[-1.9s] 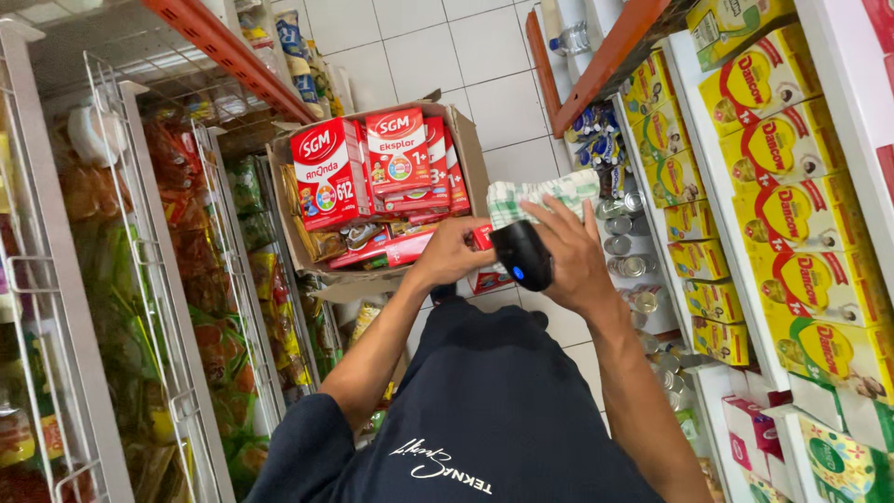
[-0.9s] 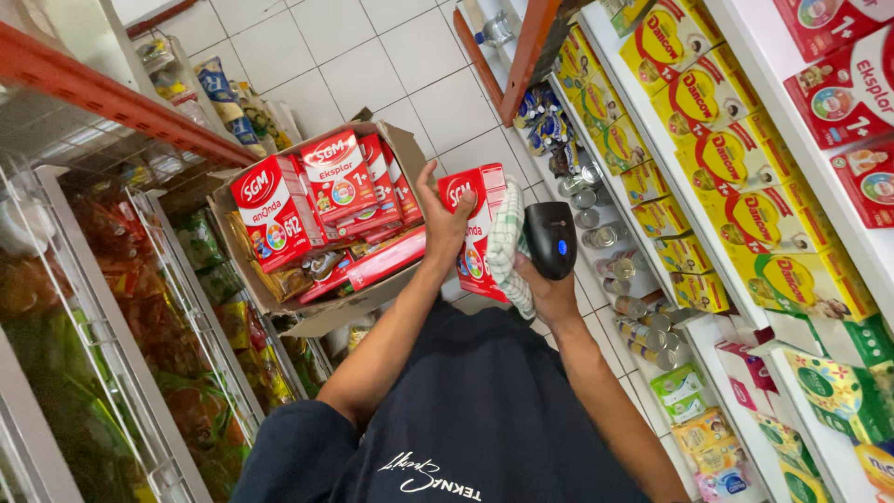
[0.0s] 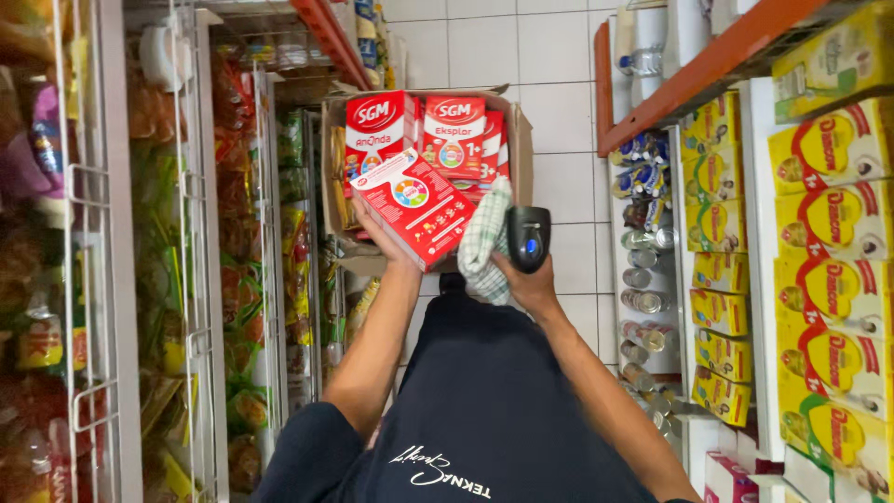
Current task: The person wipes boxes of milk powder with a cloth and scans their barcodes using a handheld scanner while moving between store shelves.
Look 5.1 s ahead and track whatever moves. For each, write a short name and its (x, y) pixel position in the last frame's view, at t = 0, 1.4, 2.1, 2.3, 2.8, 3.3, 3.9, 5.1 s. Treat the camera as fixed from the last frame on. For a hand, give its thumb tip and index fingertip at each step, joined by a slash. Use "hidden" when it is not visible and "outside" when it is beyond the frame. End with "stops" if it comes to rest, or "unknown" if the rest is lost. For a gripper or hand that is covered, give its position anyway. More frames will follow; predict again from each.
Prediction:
black handheld barcode scanner: (528, 238) (590, 306) (677, 342) (698, 347) (740, 359) (723, 305) (719, 220) (821, 94)
green and white checked cloth: (485, 240) (547, 276) stops
small red SGM Ananda 6-12 box: (412, 207) (620, 207) (673, 252) (723, 291) (728, 305) (722, 192) (737, 43) outside
left hand: (351, 197)/(383, 168) (590, 207)/(607, 212) (631, 296)/(641, 255) (641, 329)/(674, 285) (647, 298)/(668, 262) (646, 212)/(657, 190) (649, 82)/(658, 70) outside
right hand: (493, 255)/(504, 243) (562, 312)/(573, 316) (636, 322)/(655, 316) (642, 331)/(676, 317) (711, 354)/(720, 315) (683, 282)/(698, 284) (696, 199)/(704, 201) (780, 80)/(831, 73)

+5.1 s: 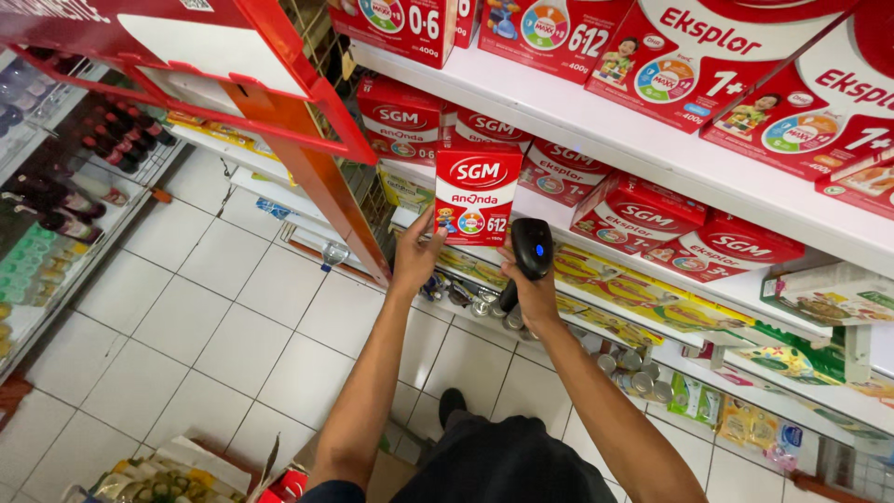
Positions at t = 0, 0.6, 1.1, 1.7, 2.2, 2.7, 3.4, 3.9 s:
black handheld barcode scanner: (529, 250) (516, 227) (494, 209) (492, 222) (482, 349) (457, 466) outside outside
small red SGM Ananda 6-12 box: (475, 197) (491, 174) (488, 151) (498, 154) (498, 154) hidden hidden hidden
left hand: (444, 231)/(436, 205) (453, 194)/(446, 166) (458, 177)/(445, 164) (460, 204)/(453, 184) (439, 397)/(429, 386) outside outside outside
right hand: (505, 266)/(517, 237) (491, 244)/(497, 234) (476, 226)/(510, 188) (471, 237)/(486, 212) (465, 372)/(461, 352) (460, 499)/(447, 479) outside outside

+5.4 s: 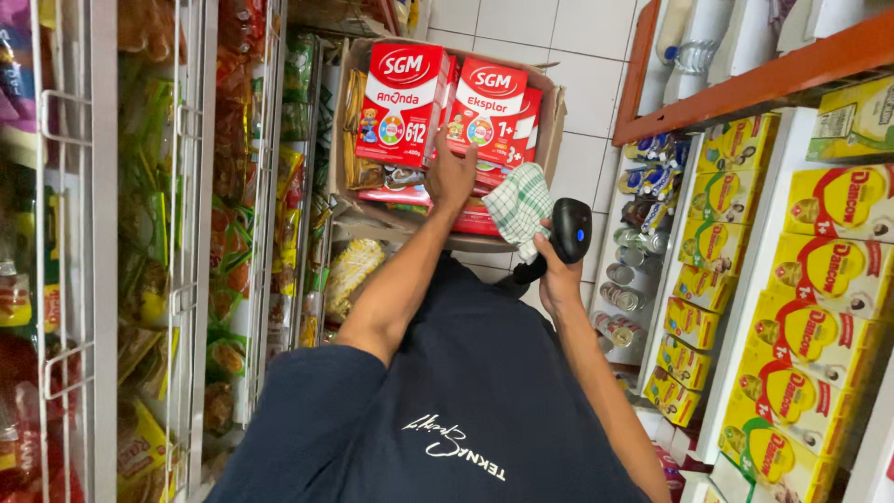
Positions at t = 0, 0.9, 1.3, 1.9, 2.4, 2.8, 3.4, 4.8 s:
black handheld barcode scanner: (568, 232) (539, 240) (556, 204) (611, 236) (630, 239) (562, 261) (554, 253) (585, 226)
green and white checked cloth: (520, 207) (513, 195) (528, 173) (583, 195) (597, 207) (562, 208) (522, 202) (500, 195)
small red SGM Eksplor 1+ box: (485, 109) (502, 200) (484, 216) (505, 207) (513, 226) (544, 166) (540, 172) (530, 172)
left hand: (475, 151)/(441, 132) (468, 211)/(466, 189) (465, 224)/(465, 194) (500, 233)/(501, 196) (507, 250)/(509, 215) (505, 201)/(504, 179) (493, 206)/(524, 209) (546, 207)/(556, 195)
right hand: (537, 240)/(549, 221) (514, 239)/(526, 232) (527, 205)/(553, 198) (568, 229)/(581, 232) (593, 227)/(606, 233) (542, 253)/(560, 245) (513, 246)/(537, 233) (551, 238)/(562, 225)

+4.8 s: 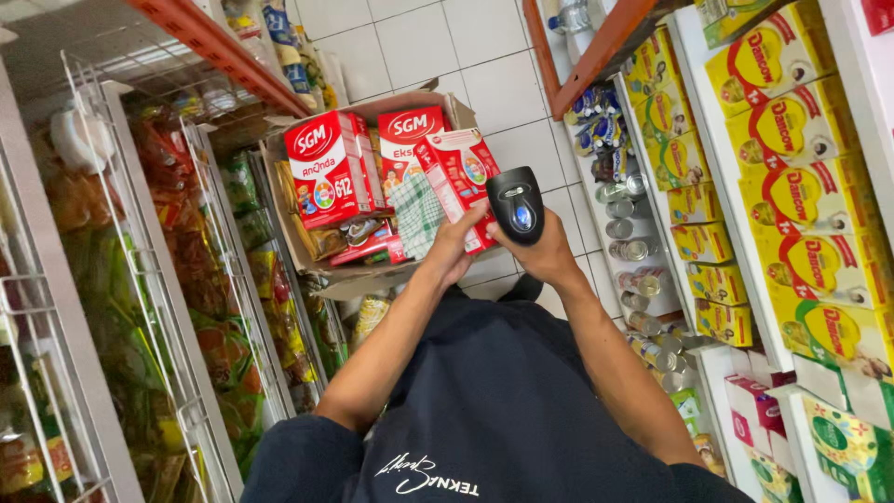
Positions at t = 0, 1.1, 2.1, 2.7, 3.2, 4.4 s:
black handheld barcode scanner: (515, 205) (566, 256) (754, 266) (740, 239) (770, 166) (805, 127)
small red SGM Eksplor 1+ box: (461, 182) (543, 148) (715, 207) (717, 171) (768, 63) outside
left hand: (479, 205)/(489, 191) (532, 183)/(549, 165) (649, 207)/(650, 155) (645, 177)/(646, 141) (688, 92)/(709, 45) (821, 20)/outside
right hand: (490, 228)/(497, 214) (534, 268)/(541, 252) (706, 268)/(721, 250) (690, 236)/(715, 219) (723, 156)/(746, 156) (773, 99)/(797, 104)

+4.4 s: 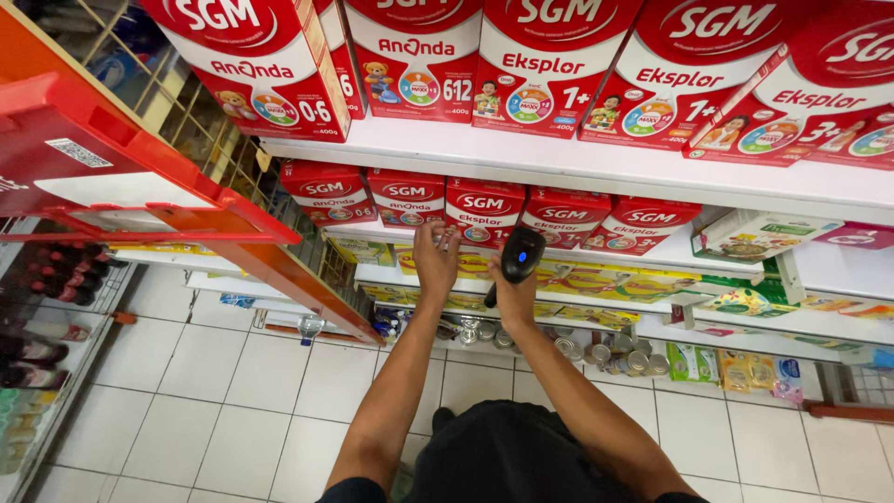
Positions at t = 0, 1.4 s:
black handheld barcode scanner: (520, 256) (470, 381)
left hand: (458, 235)/(445, 224) (431, 427)/(424, 420)
right hand: (492, 266)/(502, 252) (464, 412)/(475, 401)

